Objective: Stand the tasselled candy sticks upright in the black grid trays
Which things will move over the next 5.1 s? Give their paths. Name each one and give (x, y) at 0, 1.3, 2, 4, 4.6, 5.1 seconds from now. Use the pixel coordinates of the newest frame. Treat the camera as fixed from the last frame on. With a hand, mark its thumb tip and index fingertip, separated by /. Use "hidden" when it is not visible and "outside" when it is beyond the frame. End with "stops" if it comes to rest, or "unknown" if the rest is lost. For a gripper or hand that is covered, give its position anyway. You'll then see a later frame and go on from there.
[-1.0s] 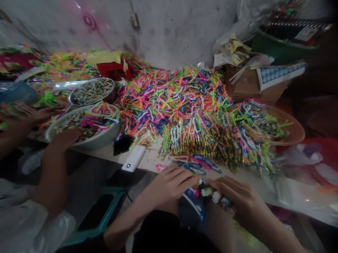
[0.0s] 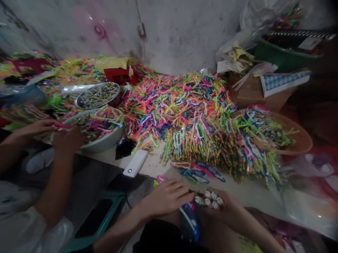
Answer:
bunch of white-ended candy sticks: (212, 200) (189, 158) (218, 200) (259, 144) (226, 195) (229, 203)
pink tassel: (161, 180) (162, 176) (187, 189) hidden hidden hidden
blue and white tassel: (190, 219) (156, 173) (185, 208) (174, 180) (208, 184) (206, 186)
left hand: (189, 198)/(194, 195) (164, 175)/(166, 174) (179, 193)/(189, 186) (177, 182)/(180, 178) (208, 190)/(210, 183) (206, 194)/(211, 187)
right hand: (201, 211)/(205, 208) (182, 160)/(185, 154) (199, 208)/(195, 192) (250, 146)/(252, 143) (219, 200)/(214, 185) (225, 204)/(214, 187)

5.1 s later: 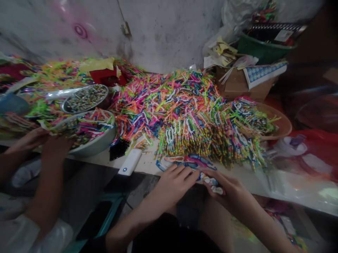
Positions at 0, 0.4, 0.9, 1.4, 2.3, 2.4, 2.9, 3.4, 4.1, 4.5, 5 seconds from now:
bunch of white-ended candy sticks: (213, 184) (210, 191) (226, 178) (221, 195) (215, 215) (215, 215) (215, 215) (236, 195) (237, 178) (231, 179) (232, 178)
blue and white tassel: (193, 172) (184, 172) (184, 156) (166, 137) hidden hidden hidden hidden hidden hidden hidden
blue and white looped tassel: hidden hidden hidden hidden (194, 162) (194, 162) (193, 160) (200, 169) (215, 182) (212, 181) (216, 184)
left hand: (193, 180)/(198, 172) (194, 183)/(201, 175) (185, 158)/(190, 156) (164, 141)/(168, 141) (186, 164)/(188, 161) (186, 164)/(188, 161) (187, 162)/(189, 160) (204, 172)/(202, 171) (219, 195)/(225, 194) (218, 190)/(223, 190) (219, 189)/(221, 202)
right hand: (210, 186)/(200, 172) (214, 193)/(198, 179) (218, 177)/(211, 170) unknown

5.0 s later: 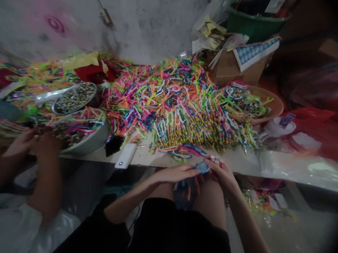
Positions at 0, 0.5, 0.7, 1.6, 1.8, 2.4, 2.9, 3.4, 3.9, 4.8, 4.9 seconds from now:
bunch of white-ended candy sticks: (217, 161) hidden hidden (225, 186) (225, 185) (221, 186) (220, 190) (221, 189) (219, 188) (216, 186) (215, 186)
blue and white looped tassel: (202, 167) (194, 179) (193, 179) (195, 170) (194, 169) (193, 172) (192, 173) (192, 174) stops
left hand: (201, 171)/(204, 183) (185, 168)/(186, 165) (181, 167)/(181, 165) (175, 167)/(182, 163) (178, 164)/(180, 154) (179, 168)/(181, 162) (176, 171)/(178, 167) (178, 174)/(179, 170) (180, 170)/(181, 168) stops
right hand: (206, 160)/(205, 162) (213, 206)/(201, 201) (212, 203)/(201, 198) (209, 181)/(209, 176) (208, 180)/(209, 176) (205, 181)/(206, 178) (205, 184)/(206, 180) (205, 185)/(207, 183) (204, 184)/(207, 179) (202, 184)/(206, 180) (201, 184)/(206, 180)

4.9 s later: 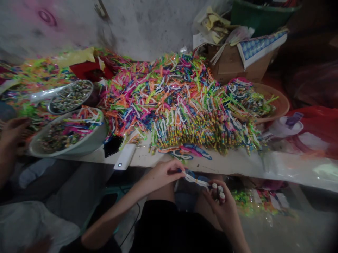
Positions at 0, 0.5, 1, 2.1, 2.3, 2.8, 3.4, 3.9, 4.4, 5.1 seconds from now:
bunch of white-ended candy sticks: (219, 191) (216, 198) hidden (230, 193) (232, 193) (232, 198) (229, 198) (231, 195) (224, 194) (213, 199)
blue and white looped tassel: (196, 179) (192, 173) (191, 172) (201, 180) (202, 181) (202, 181) (203, 184) (203, 182) (201, 182) (194, 186)
left hand: (185, 175)/(184, 173) (179, 168)/(176, 166) (176, 166)/(173, 164) (185, 185)/(189, 176) (187, 187)/(191, 177) (187, 187)/(190, 178) (186, 191)/(193, 181) (186, 190)/(188, 184) (181, 183)/(184, 184) (182, 181)/(185, 175)
right hand: (204, 189)/(209, 184) (208, 191)/(207, 195) unknown

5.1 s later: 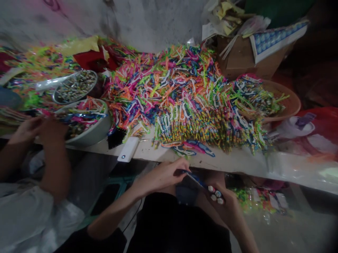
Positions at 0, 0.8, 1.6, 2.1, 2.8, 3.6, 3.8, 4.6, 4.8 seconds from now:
bunch of white-ended candy sticks: (216, 195) (213, 204) (213, 205) (213, 205) (213, 206) (216, 203) (216, 203) (224, 201) (221, 202)
blue and white looped tassel: (197, 181) (195, 179) (195, 180) (196, 178) (197, 179) (194, 180) (194, 180) (204, 196) (209, 201)
left hand: (186, 176)/(189, 170) (189, 169)/(191, 165) (189, 169)/(191, 166) (190, 167)/(192, 165) (190, 169)/(192, 166) (188, 169)/(191, 165) (188, 169)/(191, 165) (192, 168)/(197, 164) (194, 173)/(199, 169)
right hand: (206, 193)/(204, 192) (201, 197)/(201, 197) (200, 197)/(200, 197) (201, 195)/(201, 197) (202, 197)/(201, 195) (200, 197)/(205, 207) (200, 198)/(205, 208) (211, 205)/(211, 213) (217, 208)/(213, 225)

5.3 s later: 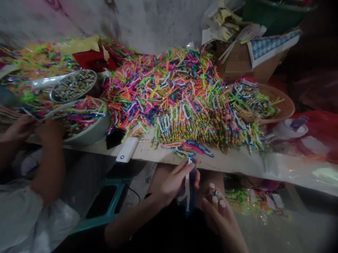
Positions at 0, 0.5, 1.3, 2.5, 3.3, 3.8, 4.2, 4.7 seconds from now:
bunch of white-ended candy sticks: (220, 194) (218, 189) (211, 189) (210, 196) (206, 196) stops
blue and white looped tassel: (189, 188) (191, 177) (188, 175) (191, 184) (191, 182) stops
left hand: (196, 165)/(199, 167) (196, 181)/(194, 174) (198, 182)/(199, 175) (196, 192)/(199, 186) (196, 191)/(195, 185) (192, 190)/(195, 185) (194, 189)/(197, 184) (196, 187)/(198, 185)

